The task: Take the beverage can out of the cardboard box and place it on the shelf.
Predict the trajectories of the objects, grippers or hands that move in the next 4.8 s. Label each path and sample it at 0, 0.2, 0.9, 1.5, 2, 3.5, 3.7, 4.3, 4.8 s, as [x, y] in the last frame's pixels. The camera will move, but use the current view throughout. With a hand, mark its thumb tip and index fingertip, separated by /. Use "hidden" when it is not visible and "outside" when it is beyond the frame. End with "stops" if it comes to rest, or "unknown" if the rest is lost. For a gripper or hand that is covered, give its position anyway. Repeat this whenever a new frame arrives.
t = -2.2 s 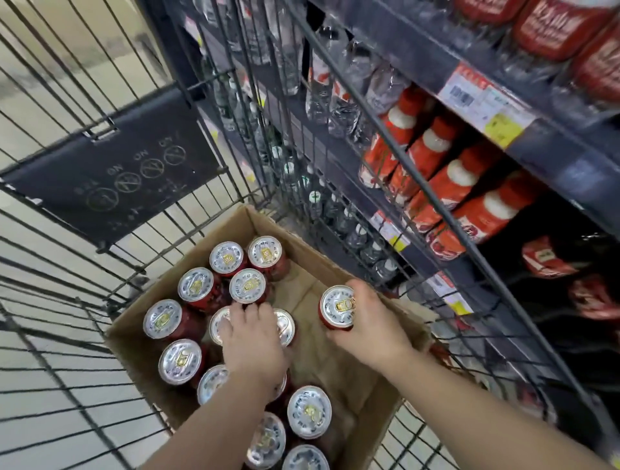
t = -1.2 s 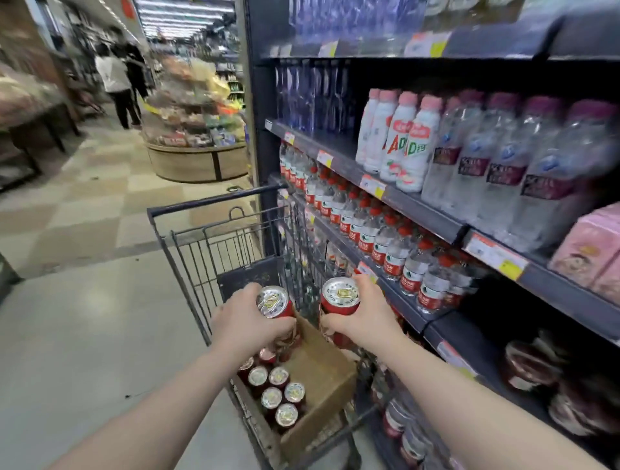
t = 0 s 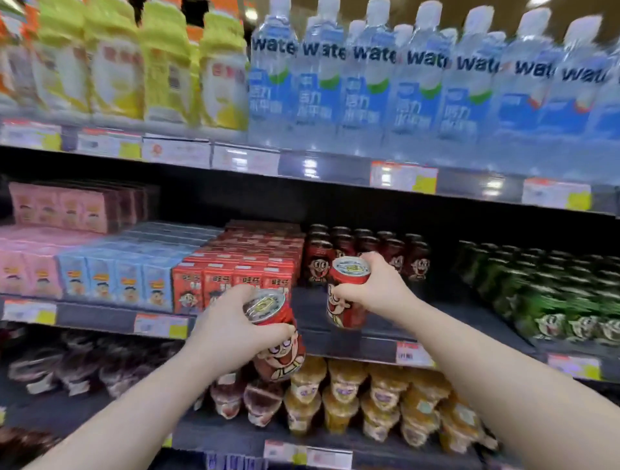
red cartoon-face drink can: [348, 292] [364, 270] [346, 264] [346, 262] [346, 262] [346, 262] hidden hidden hidden
red cartoon-face drink can: [274, 335] [336, 289] [329, 253] [384, 278] [379, 268] [383, 269] hidden hidden hidden
left hand: [291, 323]/[267, 294] [344, 293]/[315, 274] [341, 256]/[317, 244] [397, 284]/[379, 258] [358, 308]/[337, 286] [229, 347]/[216, 342] [52, 439]/[28, 428] unknown
right hand: [332, 289]/[353, 264] [352, 266]/[365, 248] [348, 267]/[345, 240] [396, 290]/[392, 271] [372, 278]/[381, 259] [252, 327]/[246, 305] [106, 391]/[110, 351] outside outside

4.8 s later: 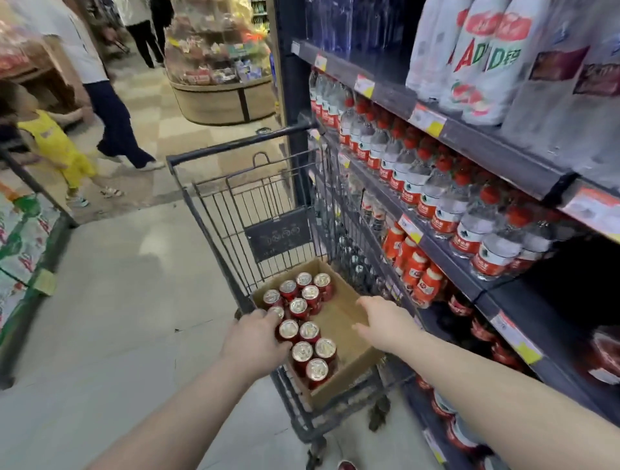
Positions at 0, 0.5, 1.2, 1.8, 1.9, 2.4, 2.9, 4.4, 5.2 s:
red cartoon-face drink can: [325, 352] [325, 352] [330, 346] [347, 312] [350, 299] [409, 303] hidden hidden hidden
red cartoon-face drink can: [309, 334] [309, 334] [312, 333] [317, 303] [319, 292] [360, 273] hidden hidden hidden
left hand: [293, 339]/[282, 320] [308, 317]/[302, 306] [317, 342]/[311, 325] [324, 313]/[319, 294] [326, 303]/[322, 281] [373, 294]/[369, 257] unknown
right hand: [349, 324]/[355, 300] [340, 324]/[345, 310] [326, 356]/[334, 338] [336, 319]/[352, 310] [338, 306]/[354, 298] [390, 305]/[425, 293] unknown

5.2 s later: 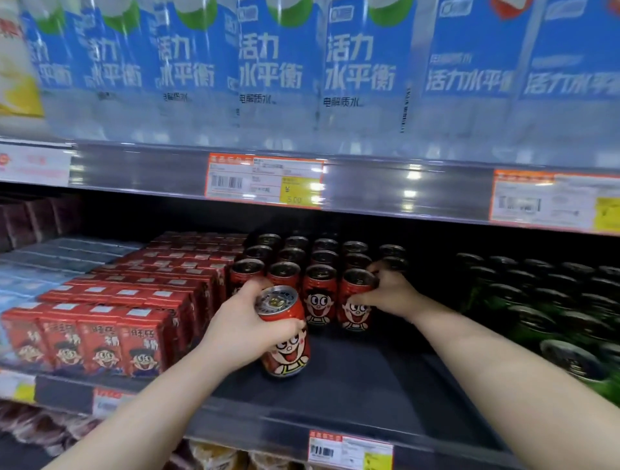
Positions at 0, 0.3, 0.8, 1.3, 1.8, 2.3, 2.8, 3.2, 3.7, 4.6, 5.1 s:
red cartoon-face drink can: [283, 330] [341, 332] [413, 328] [400, 304] [395, 303] [398, 295] stops
left hand: [305, 326]/[283, 294] [368, 330]/[335, 288] [439, 328]/[411, 291] [340, 359]/[322, 328] [332, 370]/[312, 344] [250, 355]/[229, 333] outside unknown
right hand: [350, 303]/[359, 276] [386, 285]/[394, 265] [427, 346]/[425, 306] [391, 315]/[411, 287] [387, 316]/[406, 289] [265, 332]/[254, 299] outside outside outside outside outside

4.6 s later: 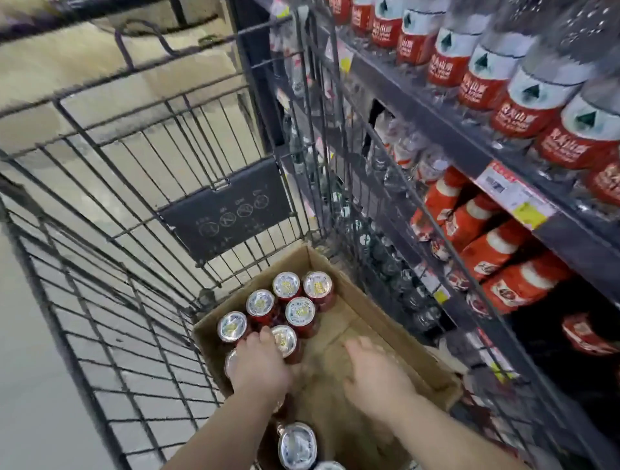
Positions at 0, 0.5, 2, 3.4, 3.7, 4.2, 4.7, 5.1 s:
left hand: [312, 360]/[268, 327] [295, 341]/[268, 324] unknown
right hand: [343, 374]/[340, 342] [304, 333]/[293, 289] unknown

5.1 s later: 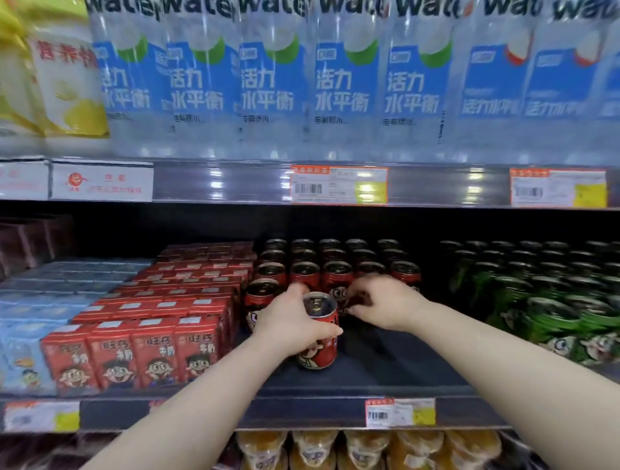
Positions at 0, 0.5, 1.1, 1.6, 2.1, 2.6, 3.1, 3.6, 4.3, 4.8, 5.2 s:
red cartoon-face drink can: [262, 302] [272, 313] [267, 310] [271, 311] hidden hidden hidden hidden hidden hidden hidden
red cartoon-face drink can: [317, 330] [312, 323] [308, 309] [307, 310] hidden hidden hidden hidden hidden hidden hidden
left hand: [344, 329]/[311, 297] [286, 297]/[270, 267] [256, 309]/[271, 283] [267, 303]/[258, 272] [52, 385]/outside unknown
right hand: [346, 306]/[343, 288] [311, 333]/[314, 285] [306, 314]/[306, 275] [296, 303]/[297, 264] [90, 358]/[91, 316] outside unknown

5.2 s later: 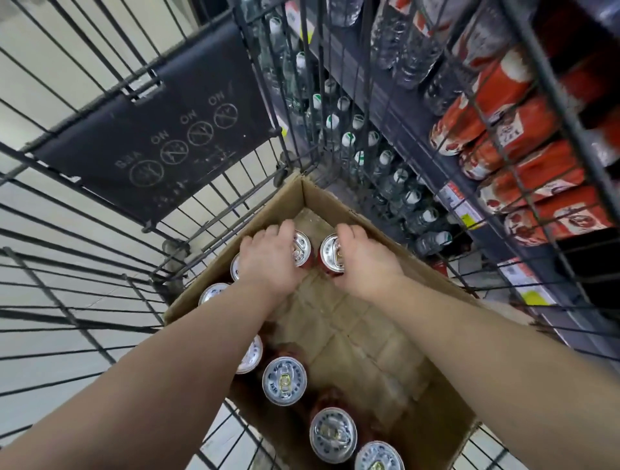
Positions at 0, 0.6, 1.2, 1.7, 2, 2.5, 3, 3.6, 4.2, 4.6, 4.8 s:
red cartoon-face drink can: [332, 255] [499, 286] hidden hidden hidden hidden hidden hidden hidden hidden hidden
red cartoon-face drink can: [300, 251] [357, 261] hidden hidden hidden hidden hidden hidden hidden hidden hidden
left hand: [307, 262]/[291, 227] [388, 307]/[362, 202] unknown
right hand: [333, 275]/[338, 230] [449, 325]/[497, 230] unknown

